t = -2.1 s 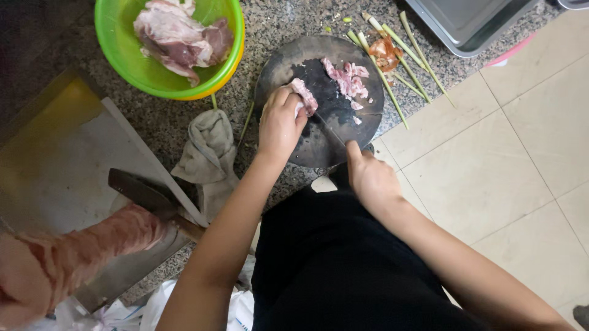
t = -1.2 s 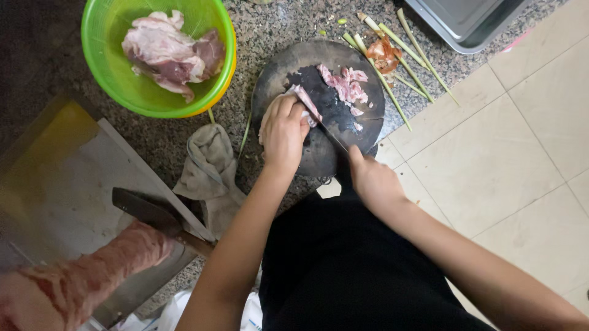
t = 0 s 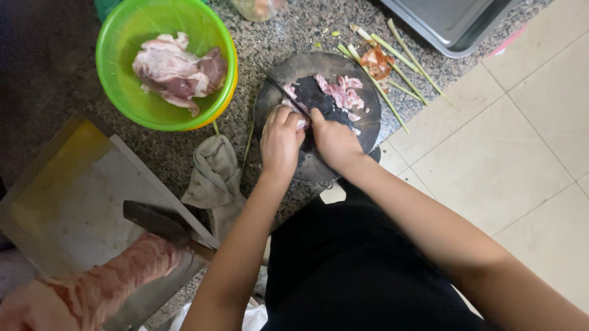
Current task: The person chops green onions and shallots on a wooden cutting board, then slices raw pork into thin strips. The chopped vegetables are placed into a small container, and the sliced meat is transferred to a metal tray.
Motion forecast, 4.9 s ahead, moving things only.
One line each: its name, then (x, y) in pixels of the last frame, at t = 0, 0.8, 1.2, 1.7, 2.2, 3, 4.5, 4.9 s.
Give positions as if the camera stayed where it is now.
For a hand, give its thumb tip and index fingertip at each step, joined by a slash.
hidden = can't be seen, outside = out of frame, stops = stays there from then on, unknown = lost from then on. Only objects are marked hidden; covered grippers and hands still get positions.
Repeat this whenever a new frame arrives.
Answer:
cleaver with wooden handle: (288, 95) (318, 128) (279, 90) (290, 100) (336, 120) (398, 105) (507, 2) (550, 11)
pile of sliced pork strips: (341, 93) (341, 93) (341, 93) (341, 93) (341, 93) (353, 93) outside outside
left hand: (298, 132)/(298, 120) (303, 125)/(295, 113) (300, 127)/(297, 112) (301, 132)/(299, 117) (302, 130)/(294, 118) (358, 133)/(334, 72) (449, 11)/outside (444, 4)/outside
right hand: (320, 128)/(318, 114) (343, 156)/(348, 150) (310, 128)/(312, 114) (319, 131)/(318, 121) (358, 157)/(366, 151) (410, 129)/(411, 141) (503, 38)/(496, 37) (531, 55)/(521, 52)

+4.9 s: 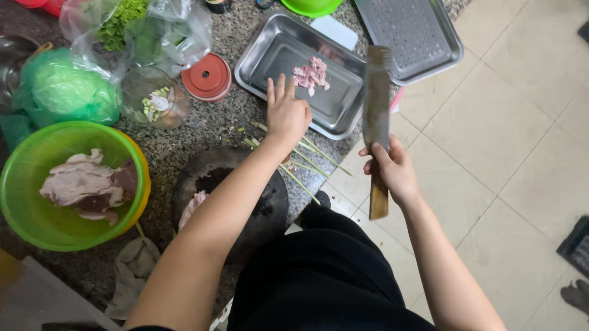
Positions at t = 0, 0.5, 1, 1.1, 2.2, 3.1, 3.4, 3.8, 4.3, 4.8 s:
cleaver with wooden handle: (376, 109) (391, 173) (390, 90) (373, 104) (356, 156) (282, 183) (272, 192) (254, 201) (243, 209) (228, 211)
piece of raw pork: (192, 209) (192, 209) (192, 209) (192, 209) (223, 214) (220, 231) (217, 223) (223, 220) (213, 223) (208, 229)
deep metal tray: (304, 75) (309, 71) (300, 74) (301, 74) (275, 121) stops
left hand: (301, 111)/(306, 103) (320, 139)/(321, 130) (292, 145)/(296, 131) (298, 146)/(300, 131) (237, 247)/(196, 232) (192, 236)/(189, 246) (186, 185)/(174, 177) (230, 220)/(217, 205) (211, 229)/(204, 211) (232, 225)/(223, 216)
right hand: (375, 145)/(370, 141) (401, 201)/(401, 188) (390, 124)/(394, 106) (379, 146)/(383, 129) (358, 201)/(363, 180) (306, 220)/(304, 206) (300, 225)/(298, 212) (284, 230)/(279, 213) (280, 233)/(273, 216) (270, 231)/(258, 215)

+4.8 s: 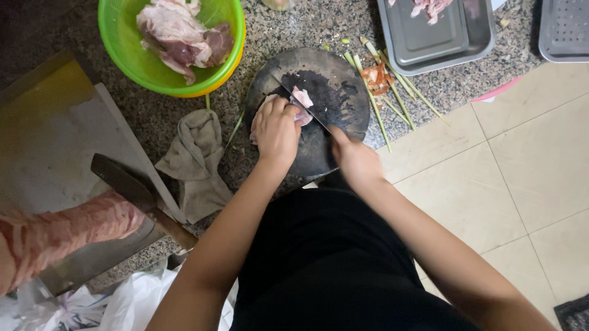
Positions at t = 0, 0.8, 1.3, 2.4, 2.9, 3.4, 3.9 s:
cleaver with wooden handle: (305, 108) (301, 122) (302, 126) (307, 112) (301, 128) (298, 127) (314, 132)
piece of raw pork: (285, 112) (267, 109) (262, 107) (273, 107) (265, 105) (266, 104) (271, 106)
left hand: (302, 123)/(298, 110) (282, 115)/(279, 111) (284, 117)/(281, 103) (282, 114)/(279, 111) stops
right hand: (335, 146)/(330, 126) (331, 167)/(325, 135) (327, 174)/(324, 143) (325, 155)/(328, 131) (326, 170)/(323, 143) (317, 172)/(315, 145) (328, 166)/(327, 142)

